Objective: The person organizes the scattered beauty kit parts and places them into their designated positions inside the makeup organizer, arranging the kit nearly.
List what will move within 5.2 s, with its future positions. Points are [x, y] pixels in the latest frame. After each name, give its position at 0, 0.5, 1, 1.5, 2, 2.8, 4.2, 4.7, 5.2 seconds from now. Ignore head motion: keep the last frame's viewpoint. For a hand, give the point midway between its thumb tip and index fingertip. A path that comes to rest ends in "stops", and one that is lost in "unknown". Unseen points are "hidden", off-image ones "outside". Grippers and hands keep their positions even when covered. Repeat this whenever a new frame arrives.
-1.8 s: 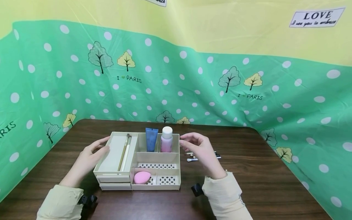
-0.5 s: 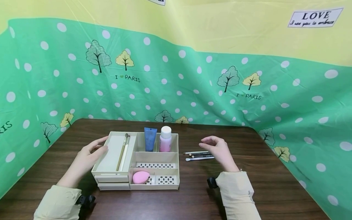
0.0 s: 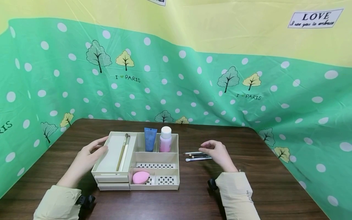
white makeup brush: [200, 159] [200, 159] [199, 159] [199, 159] [202, 163] [201, 165] [203, 147] [204, 147] [199, 145]
right hand: [207, 149] [207, 156] [207, 158] [207, 159] [208, 164] [207, 167] [208, 147] [206, 143] [201, 141]

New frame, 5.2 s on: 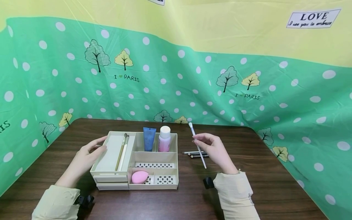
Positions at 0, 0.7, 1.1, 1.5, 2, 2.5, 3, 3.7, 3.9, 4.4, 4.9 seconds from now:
white makeup brush: [197, 145] [190, 144] [182, 144] [171, 141] [155, 141] [141, 142] [132, 144] [128, 148] [128, 148] [127, 152] [126, 153]
right hand: [200, 140] [194, 137] [186, 136] [175, 133] [159, 133] [144, 134] [135, 137] [132, 142] [131, 143] [131, 144] [136, 144]

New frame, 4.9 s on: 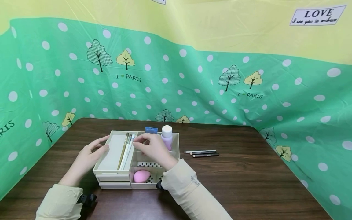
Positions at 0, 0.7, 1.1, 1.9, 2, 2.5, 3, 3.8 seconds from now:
right hand: [137, 144] [160, 145] [173, 144] [195, 140] [196, 141] [201, 142] [202, 145] [206, 152]

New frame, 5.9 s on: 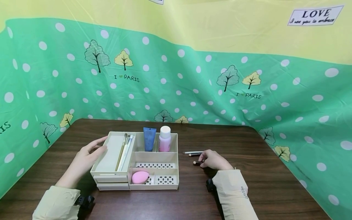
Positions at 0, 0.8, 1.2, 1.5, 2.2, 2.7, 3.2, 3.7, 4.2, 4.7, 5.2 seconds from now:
black makeup brush: [204, 164] [205, 160] [203, 157] [200, 155] [196, 151] [192, 150] [186, 151] [176, 156] [159, 154] [144, 148] [132, 146]
right hand: [206, 165] [204, 158] [202, 153] [200, 150] [198, 144] [194, 143] [188, 144] [179, 148] [160, 146] [145, 139] [133, 137]

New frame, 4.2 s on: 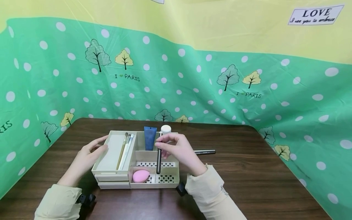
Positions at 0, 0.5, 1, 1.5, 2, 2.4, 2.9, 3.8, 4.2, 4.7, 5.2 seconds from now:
black makeup brush: [159, 153] [145, 147] [133, 145] [130, 148] [129, 152] stops
right hand: [160, 145] [146, 139] [134, 137] [130, 141] [130, 144] [131, 145] [133, 143] [151, 139] [162, 140] [182, 136] [193, 140]

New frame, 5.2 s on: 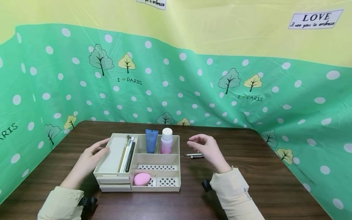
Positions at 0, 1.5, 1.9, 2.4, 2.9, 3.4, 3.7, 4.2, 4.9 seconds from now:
black makeup brush: [201, 157] [202, 157] [202, 160] [203, 161] [203, 161] [202, 155] [199, 151] [191, 148] [169, 145]
right hand: [194, 143] [201, 157] [203, 160] [203, 163] [201, 160] [201, 151] [201, 146] [194, 140] [174, 137]

